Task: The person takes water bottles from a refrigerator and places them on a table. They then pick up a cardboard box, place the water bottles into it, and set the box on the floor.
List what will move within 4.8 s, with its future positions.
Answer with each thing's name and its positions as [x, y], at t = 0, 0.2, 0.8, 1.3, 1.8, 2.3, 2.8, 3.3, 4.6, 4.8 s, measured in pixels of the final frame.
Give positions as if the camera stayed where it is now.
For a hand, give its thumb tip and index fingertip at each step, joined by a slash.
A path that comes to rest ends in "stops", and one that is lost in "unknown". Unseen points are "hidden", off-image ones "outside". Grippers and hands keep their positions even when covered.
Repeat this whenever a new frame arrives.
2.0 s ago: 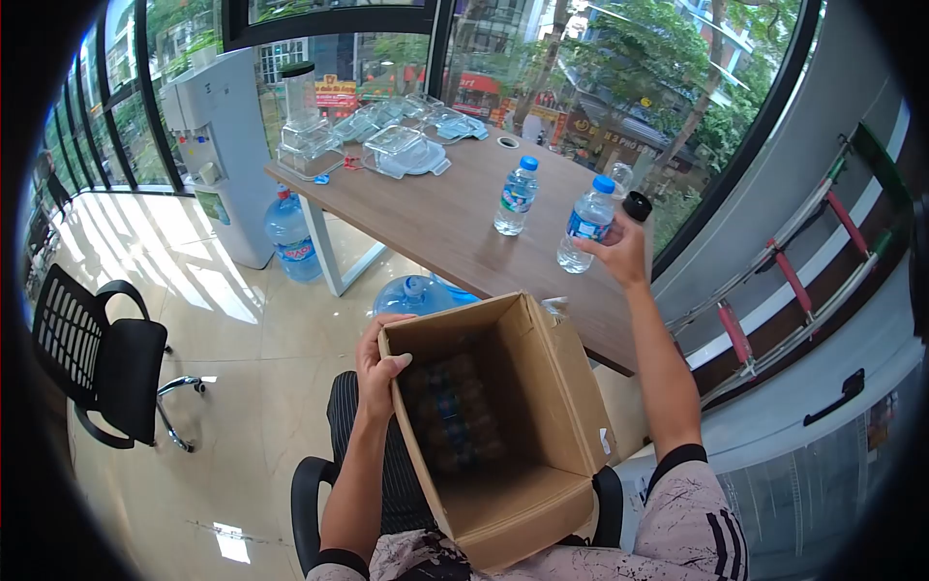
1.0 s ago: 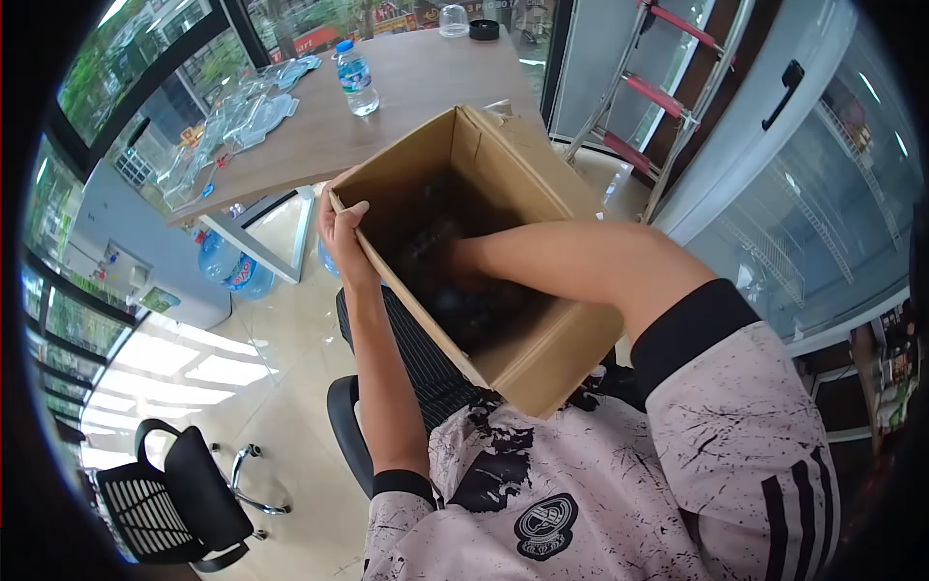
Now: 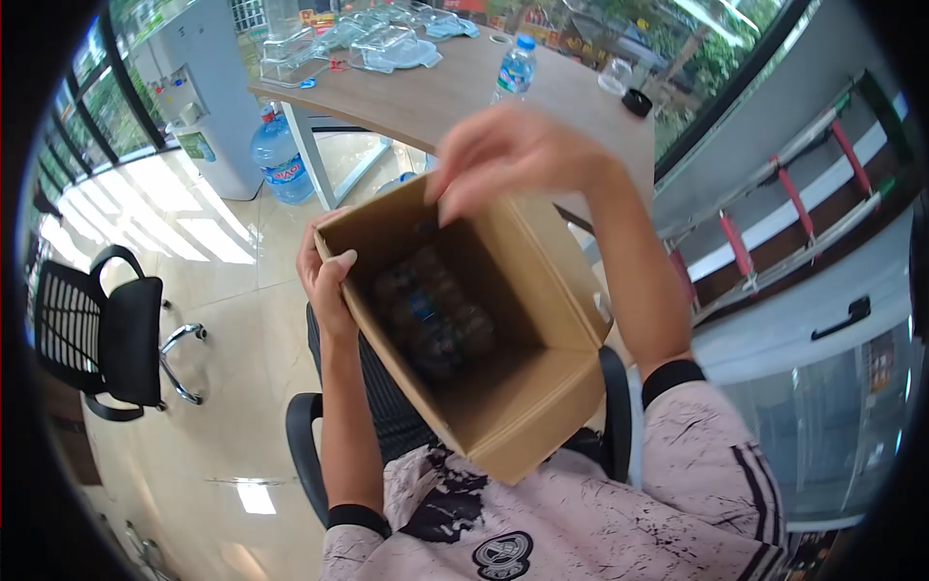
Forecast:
cardboard box: [464, 320] [469, 311] [490, 293] [461, 325] [425, 346] [418, 316] [483, 307] [502, 310] [264, 249] [270, 252]
small water bottle with blue cap: [514, 74] [514, 74] [506, 82] [466, 193] hidden hidden hidden hidden hidden hidden
left hand: [343, 258]/[348, 212] [357, 267]/[358, 222] [398, 244]/[400, 208] [345, 269]/[342, 223] [296, 306]/[283, 265] [300, 282]/[298, 245] [367, 247]/[367, 215] [421, 246]/[418, 215] [322, 419]/[302, 414] [328, 433]/[305, 428]
right hand: [455, 194]/[445, 196] [546, 72]/[546, 80] [486, 84]/[522, 71] [503, 241]/[426, 158] [428, 328]/[394, 324] [392, 313]/[372, 307] [451, 319]/[435, 288] [565, 285]/[600, 284] [290, 204]/[299, 204] [295, 221]/[301, 223]

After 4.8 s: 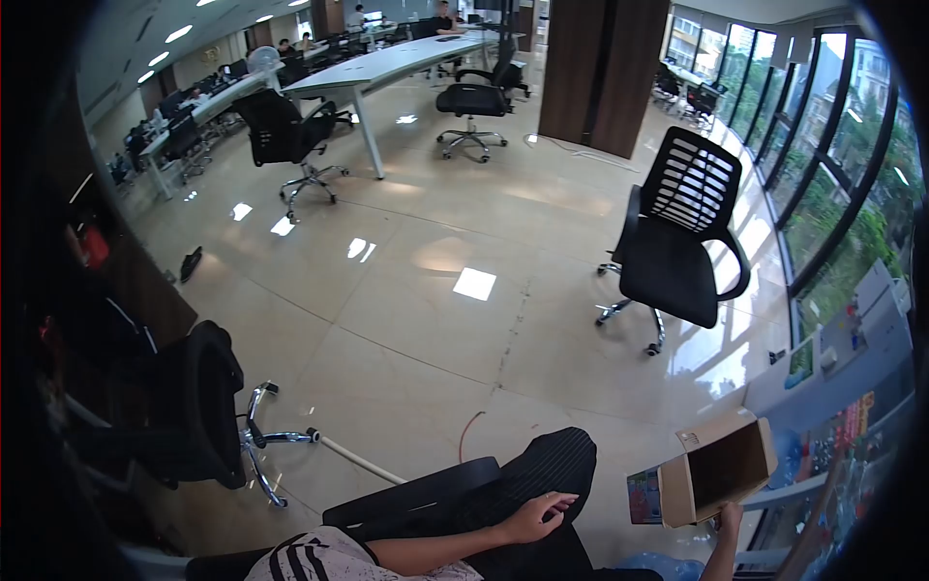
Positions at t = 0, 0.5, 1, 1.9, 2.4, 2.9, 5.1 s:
cardboard box: [707, 472] [664, 477] [652, 499] [658, 497] [671, 493] [670, 498] [669, 488]
left hand: [561, 515]/[575, 495] [568, 533]/[582, 506] [590, 538]/[599, 523] [643, 504]/[633, 502] [643, 502]/[649, 484] [642, 499]/[652, 468] unknown
right hand: [721, 502]/[718, 507] [679, 507]/[674, 512] [656, 526]/[651, 532] [709, 491]/[702, 492] [694, 496]/[705, 497] [680, 518]/[666, 527] unknown

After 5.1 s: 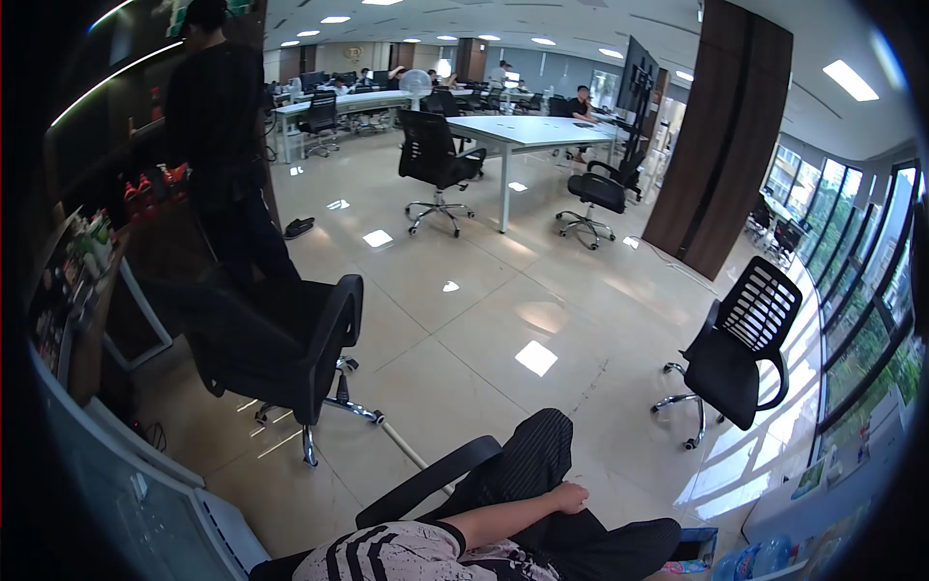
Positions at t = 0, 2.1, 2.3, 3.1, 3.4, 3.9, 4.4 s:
cardboard box: [691, 549] [691, 549] [691, 549] [691, 549] [691, 549] [691, 549] [669, 553]

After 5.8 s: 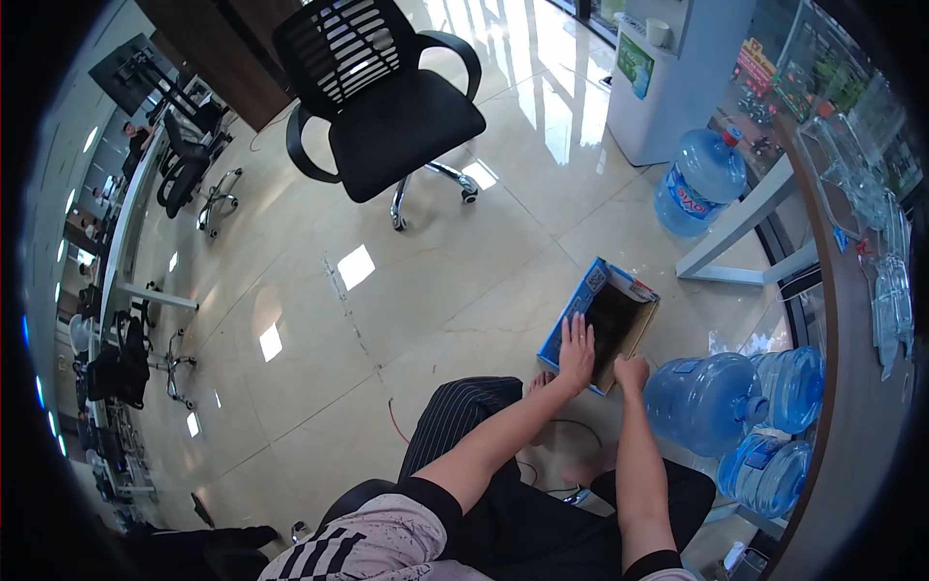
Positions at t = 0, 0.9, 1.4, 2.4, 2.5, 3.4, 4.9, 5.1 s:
cardboard box: [599, 327] [609, 325] [655, 385] hidden hidden hidden hidden hidden
left hand: [588, 359]/[587, 327] [569, 322]/[553, 301] [583, 366]/[564, 369] outside outside outside unknown
right hand: [618, 355]/[626, 364] [612, 353]/[616, 362] [670, 404]/[675, 415] outside outside unknown

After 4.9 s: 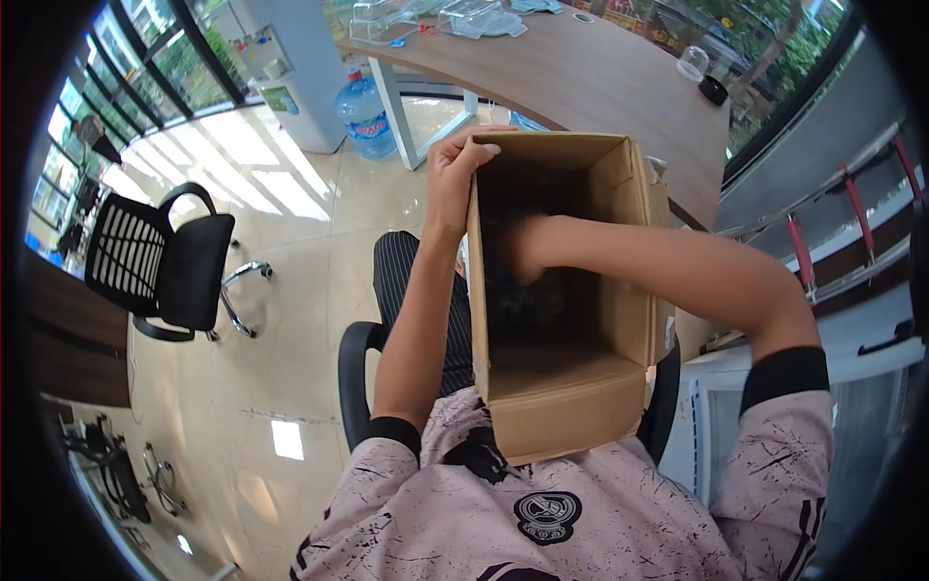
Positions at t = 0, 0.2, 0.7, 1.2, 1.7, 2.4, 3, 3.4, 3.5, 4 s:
cardboard box: [563, 290] [561, 306] [548, 288] [549, 267] [565, 263] [560, 291] [529, 281] [524, 275] [531, 280] [544, 265]
small water bottle with blue cap: hidden hidden [501, 290] [721, 90] [685, 108] stops
small water bottle with blue cap: hidden hidden hidden hidden hidden hidden [509, 242] [657, 45] [645, 76] [643, 78]
left hand: [493, 150]/[517, 136] [489, 161]/[514, 143] [461, 165]/[484, 139] [454, 162]/[476, 140] [478, 156]/[500, 137] [489, 156]/[511, 137] [417, 165]/[437, 140] [408, 167]/[429, 136] [411, 170]/[433, 138] [438, 159]/[458, 136]
right hand: [532, 272]/[522, 263] [493, 273]/[481, 266] [528, 300]/[500, 271] [727, 103]/[737, 84] [678, 105]/[704, 94] [525, 310]/[505, 302] [528, 266]/[530, 200] [663, 33]/[671, 29] [634, 68]/[662, 55] [633, 68]/[674, 47]

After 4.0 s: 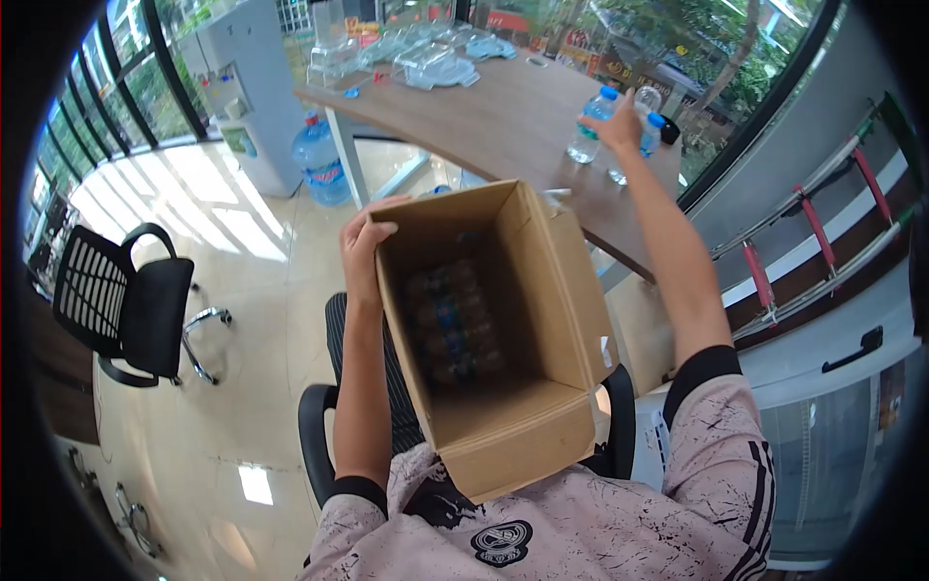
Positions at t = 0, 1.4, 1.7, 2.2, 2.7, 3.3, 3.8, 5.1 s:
cardboard box: [491, 331] [523, 368] [490, 367] [472, 374] [478, 351] [518, 374] [525, 397] [495, 377]
small water bottle with blue cap: hidden hidden [446, 335] [585, 120] [558, 121] stops
left hand: [384, 231]/[404, 204] [430, 256]/[446, 225] [371, 263]/[385, 230] [343, 287]/[353, 250] [369, 271]/[383, 235] [459, 254]/[478, 228] [467, 278]/[485, 247] [361, 300]/[374, 260]
right hand: [582, 116]/[625, 92] [438, 295]/[441, 285] [476, 296]/[512, 266] [584, 67]/[621, 73] [560, 88]/[589, 85] [476, 331]/[469, 311] [464, 326]/[460, 302] [580, 127]/[613, 125]

